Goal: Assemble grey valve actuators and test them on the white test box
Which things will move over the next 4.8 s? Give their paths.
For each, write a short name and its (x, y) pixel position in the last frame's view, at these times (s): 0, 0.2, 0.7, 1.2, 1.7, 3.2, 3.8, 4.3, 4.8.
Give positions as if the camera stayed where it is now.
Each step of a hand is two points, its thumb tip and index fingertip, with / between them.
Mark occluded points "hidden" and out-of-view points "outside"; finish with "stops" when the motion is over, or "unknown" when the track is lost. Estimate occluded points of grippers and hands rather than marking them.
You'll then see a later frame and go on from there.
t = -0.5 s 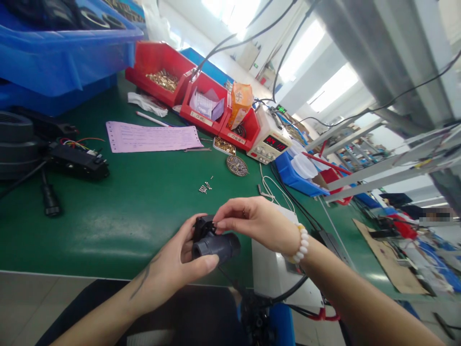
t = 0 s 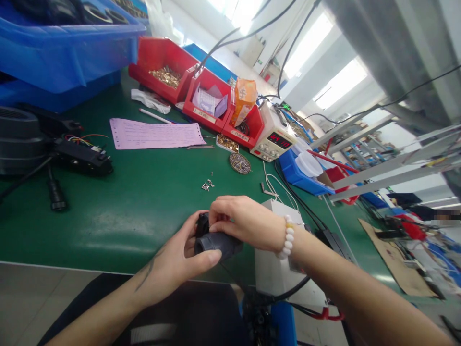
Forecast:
grey valve actuator: (216, 242) (217, 241) (216, 238) (218, 216) (229, 221) (208, 227) (209, 226) (202, 219) (230, 239)
small silver screw: hidden hidden hidden hidden hidden hidden hidden (229, 190) (242, 255)
left hand: (222, 251)/(215, 219) (223, 252)/(213, 215) (221, 250)/(211, 215) (205, 205)/(219, 202) (215, 212)/(231, 204) (213, 236)/(196, 206) (213, 235)/(195, 206) (195, 215)/(200, 206) (208, 227)/(234, 226)
right hand: (212, 228)/(214, 230) (212, 230)/(211, 222) (200, 174)/(205, 170) (239, 236)/(234, 236) (229, 241)/(225, 249) (212, 182)/(216, 180) (212, 162)/(216, 161) (234, 189)/(226, 189) (247, 257)/(249, 265)

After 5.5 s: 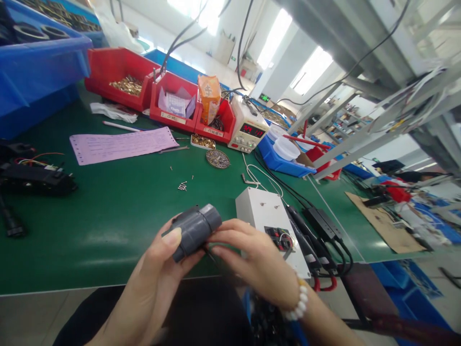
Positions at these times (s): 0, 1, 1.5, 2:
grey valve actuator: (193, 231) (205, 265) (198, 250) (194, 242)
left hand: (176, 226)/(192, 215) (214, 289)/(186, 223) unknown
right hand: (223, 236)/(211, 236) (274, 188)/(267, 200) (332, 269)/(331, 268) (339, 266)/(324, 272)

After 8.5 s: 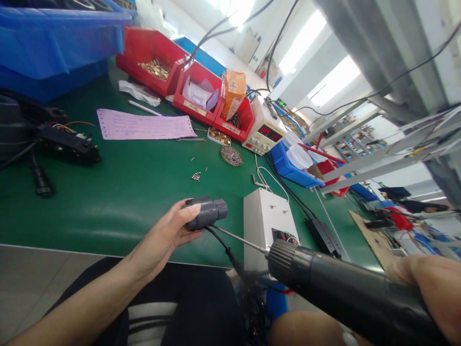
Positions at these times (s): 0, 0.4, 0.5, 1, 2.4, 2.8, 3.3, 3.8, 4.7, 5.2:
grey valve actuator: (206, 212) (208, 214) (206, 214) (206, 215) (244, 296) (246, 315) (244, 316) (224, 289) (233, 277) (235, 275)
black electric screwdriver: hidden hidden hidden (434, 266) (327, 257) stops
left hand: (200, 201)/(204, 200) (202, 204)/(203, 201) (203, 205)/(203, 201) (200, 207)/(203, 202) (266, 316)/(245, 259) (268, 333)/(248, 267) (263, 332)/(245, 266) (254, 303)/(226, 258) (229, 248)/(240, 264) (238, 251)/(239, 261)

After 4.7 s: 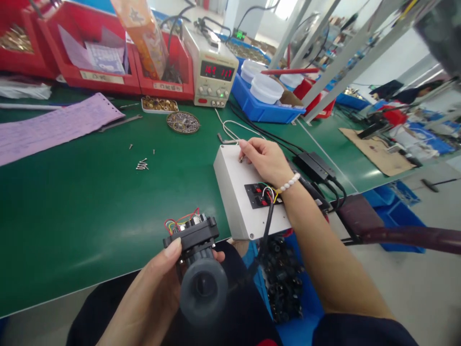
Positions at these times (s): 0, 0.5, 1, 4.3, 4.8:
left hand: (178, 235)/(210, 241) (187, 235)/(209, 238) (187, 235)/(211, 238) unknown
right hand: (235, 140)/(240, 159) (235, 137)/(240, 158) (234, 137)/(240, 159) (234, 153)/(238, 156) (234, 153)/(238, 156)

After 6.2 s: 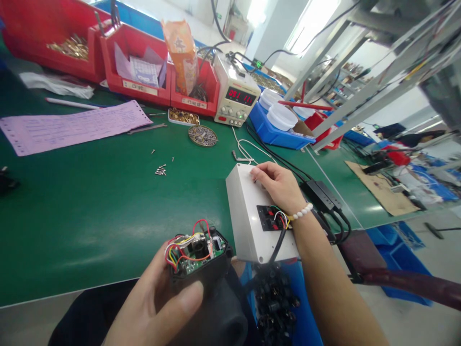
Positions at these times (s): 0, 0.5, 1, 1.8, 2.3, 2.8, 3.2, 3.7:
right hand: (251, 169)/(252, 177) (252, 168)/(252, 176) (252, 168)/(254, 178) (253, 166)/(255, 179) (252, 166)/(255, 179) (258, 157)/(256, 181) (251, 172)/(253, 174) (245, 178)/(250, 176)

